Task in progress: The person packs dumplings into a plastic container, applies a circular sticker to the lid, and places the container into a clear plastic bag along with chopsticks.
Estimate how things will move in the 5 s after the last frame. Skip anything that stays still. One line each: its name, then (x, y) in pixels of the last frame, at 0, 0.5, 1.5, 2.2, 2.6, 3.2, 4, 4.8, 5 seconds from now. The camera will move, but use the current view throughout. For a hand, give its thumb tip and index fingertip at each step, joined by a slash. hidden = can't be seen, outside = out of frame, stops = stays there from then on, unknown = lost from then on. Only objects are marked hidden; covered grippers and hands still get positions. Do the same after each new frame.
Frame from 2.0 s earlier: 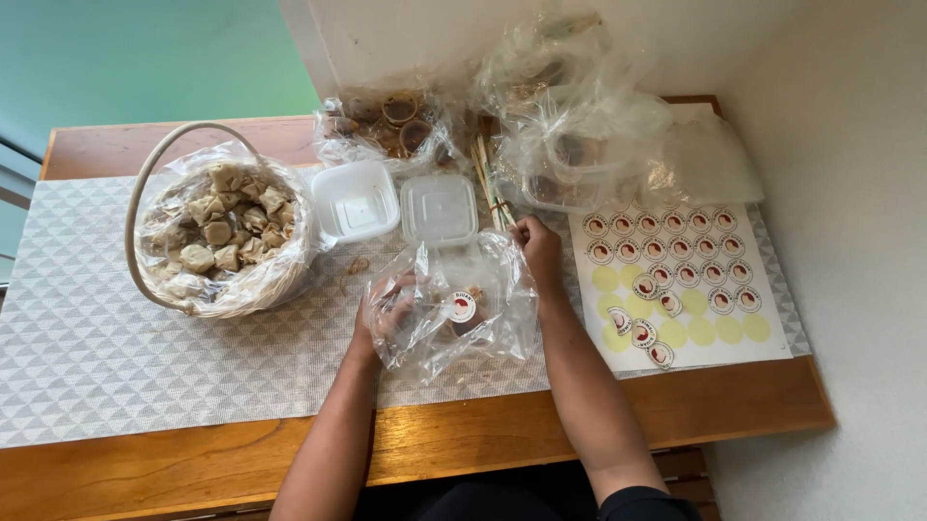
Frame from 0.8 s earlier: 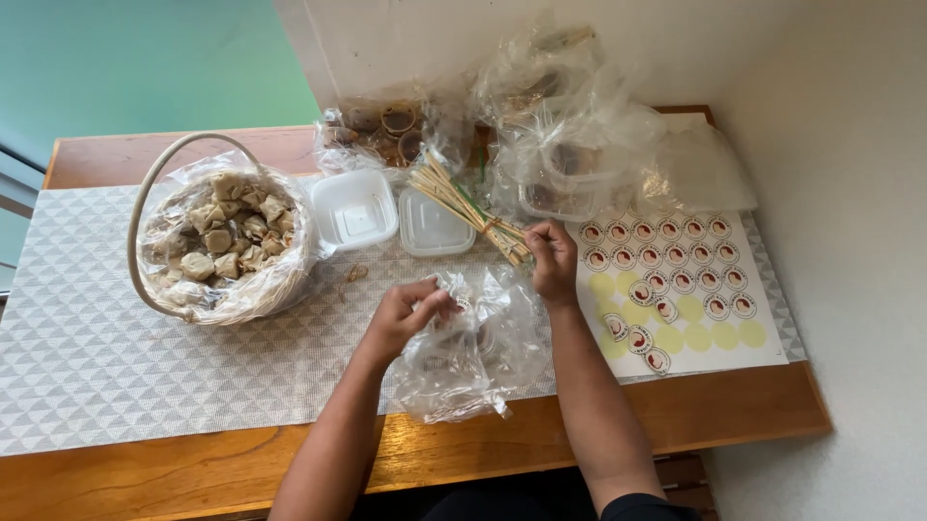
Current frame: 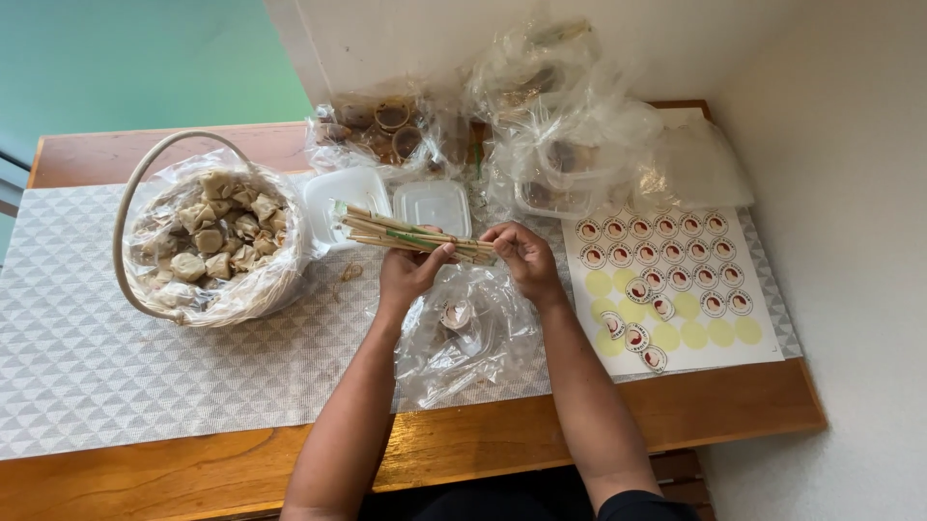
bundle of wrapped chopsticks: (414, 234) (387, 238) (351, 237) (459, 189) (481, 184) (482, 196) stops
single wrapped pair of chopsticks: hidden (442, 234) (471, 216) (447, 227) (458, 208) (459, 209) (473, 198) (533, 339) (453, 327)
left hand: (447, 246)/(442, 234) (419, 239)/(422, 234) (387, 234)/(389, 228) (462, 246)/(455, 221) (422, 269)/(425, 249) (419, 265)/(426, 254) (443, 397)/(427, 301) (393, 325)/(386, 287) (389, 322)/(383, 285)
right hand: (496, 242)/(494, 251) (518, 227)/(513, 239) (509, 233)/(510, 241) (489, 246)/(488, 247) (485, 236)/(489, 236) (486, 237)/(496, 236) (513, 236)/(504, 236) (499, 368)/(473, 359) (460, 356)/(454, 351)

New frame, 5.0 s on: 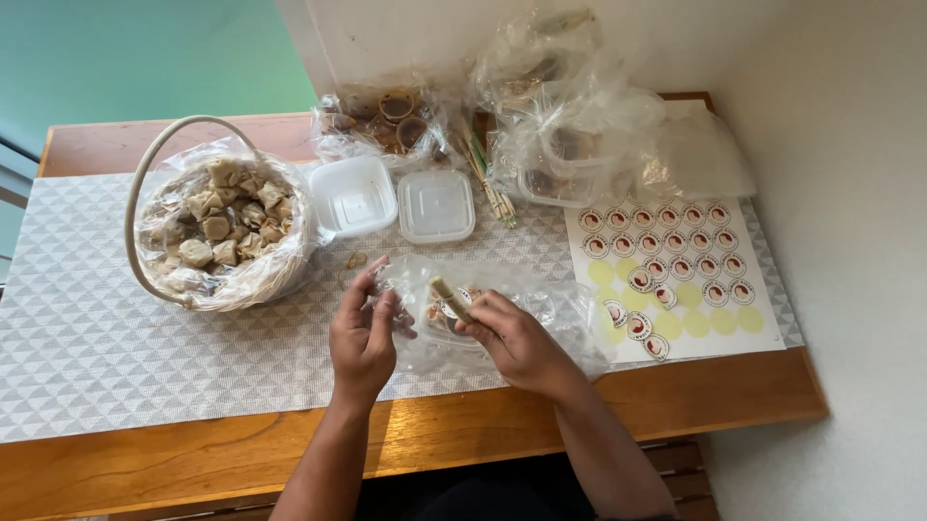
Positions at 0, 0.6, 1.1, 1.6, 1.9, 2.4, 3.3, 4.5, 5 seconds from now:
clear plastic bag: (478, 318) (475, 317) (468, 316) (457, 324) stops
single wrapped pair of chopsticks: (455, 302) (461, 345) (488, 377) (474, 356) stops
left hand: (392, 297)/(386, 261) (387, 306)/(381, 273) (380, 300)/(370, 267) (436, 301)/(434, 284) (439, 298)/(436, 262) (432, 300)/(439, 265) (430, 300)/(439, 266) (434, 297)/(438, 266) (438, 302)/(439, 266)
right hand: (463, 331)/(456, 327) (466, 354)/(452, 345) (450, 357)/(446, 357) (453, 306)/(447, 291) (451, 303)/(452, 253) (455, 289)/(454, 259) stops

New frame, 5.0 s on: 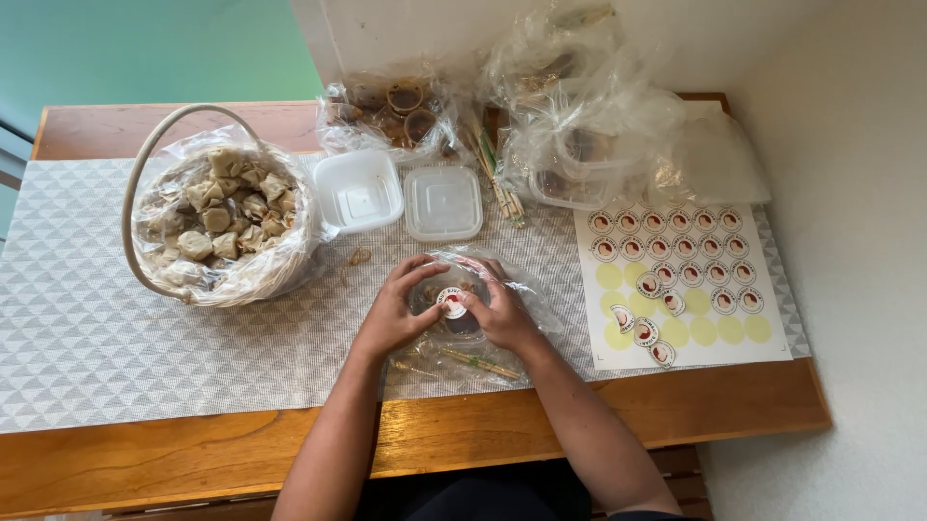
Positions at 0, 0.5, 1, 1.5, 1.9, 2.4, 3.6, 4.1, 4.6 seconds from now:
left hand: (447, 308)/(449, 271) (447, 308)/(448, 271) (441, 300)/(448, 271) (441, 299)/(448, 270) (443, 296)/(448, 271) (446, 291)/(446, 272) (443, 289)/(446, 273) (437, 301)/(446, 274) (438, 304)/(445, 274)

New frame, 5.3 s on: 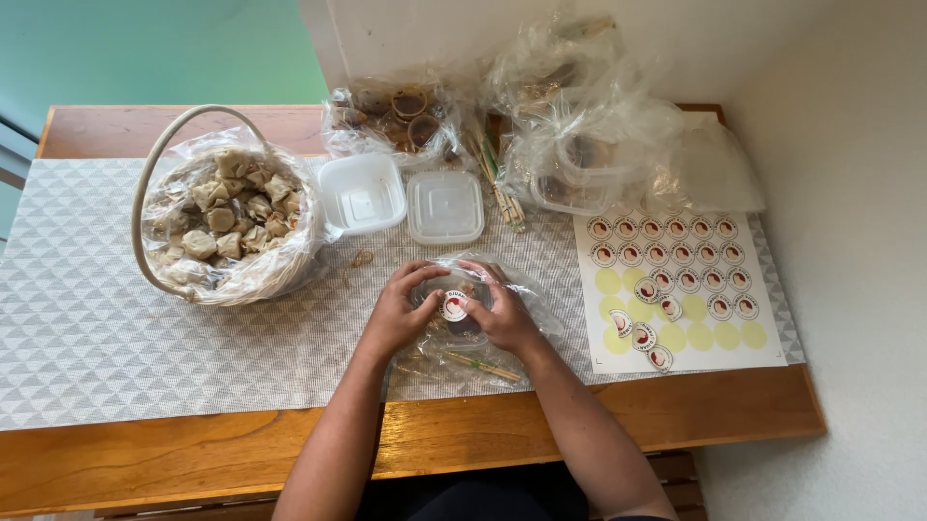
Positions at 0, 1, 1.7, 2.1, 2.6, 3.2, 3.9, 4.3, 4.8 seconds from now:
left hand: (445, 296)/(448, 275) (455, 319)/(446, 274) (444, 300)/(447, 276) (443, 301)/(448, 276) (453, 310)/(449, 277) (447, 301)/(449, 277) (454, 312)/(450, 277) (454, 319)/(449, 278) (448, 314)/(450, 277)

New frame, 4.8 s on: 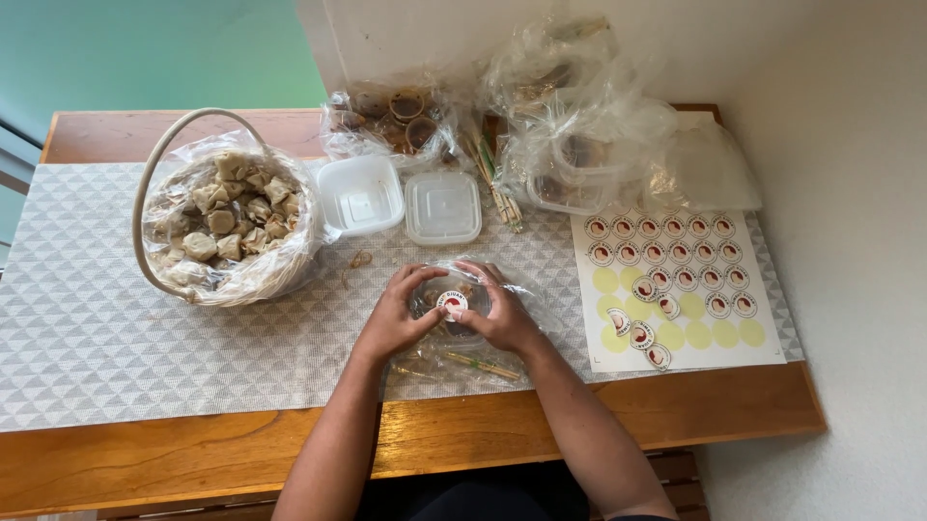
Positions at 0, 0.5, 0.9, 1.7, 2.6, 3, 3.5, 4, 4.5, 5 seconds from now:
clear plastic bag: (461, 331) (461, 331) (461, 330) (461, 331) (460, 331) (461, 332) (461, 333) (470, 321) (467, 320) (476, 318)
left hand: (446, 313)/(448, 277) (433, 310)/(447, 277) (448, 307)/(447, 279) (444, 307)/(447, 277) (452, 314)/(445, 277) (452, 308)/(447, 277) (445, 297)/(447, 278) (393, 306)/(422, 289) (406, 333)/(384, 299) (355, 331)/(359, 286)
right hand: (457, 316)/(458, 264) (462, 313)/(459, 264) (461, 310)/(459, 265) (459, 308)/(458, 264) (462, 304)/(458, 263) (459, 307)/(457, 265) (464, 300)/(458, 265) (499, 317)/(487, 274) (546, 313)/(547, 303) (580, 320)/(577, 264)

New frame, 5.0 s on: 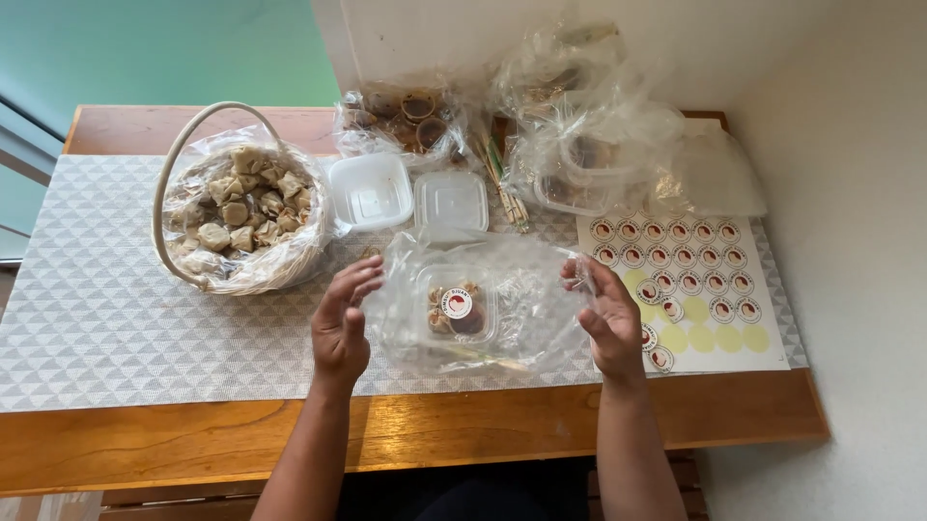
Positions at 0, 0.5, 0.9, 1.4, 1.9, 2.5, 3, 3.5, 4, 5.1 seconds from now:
clear plastic bag: (481, 307) (474, 315) (472, 313) (459, 312) (471, 306) (468, 313) (463, 307) (456, 298) (451, 307) (460, 311)
left hand: (362, 316)/(368, 274) (447, 370)/(396, 259) (430, 314)/(427, 291) (420, 303)/(429, 286) (410, 288)/(416, 277) (443, 320)/(439, 276) (424, 291)/(433, 280) (419, 296)/(430, 265) (413, 294)/(426, 272) (453, 318)/(454, 252)
right hand: (582, 311)/(581, 257) (507, 347)/(548, 255) (534, 293)/(526, 276) (504, 314)/(516, 301) (605, 263)/(567, 263) (519, 318)/(514, 281) (518, 291)/(542, 250) (459, 342)/(533, 261) (442, 327)/(460, 301) (453, 334)/(453, 294)

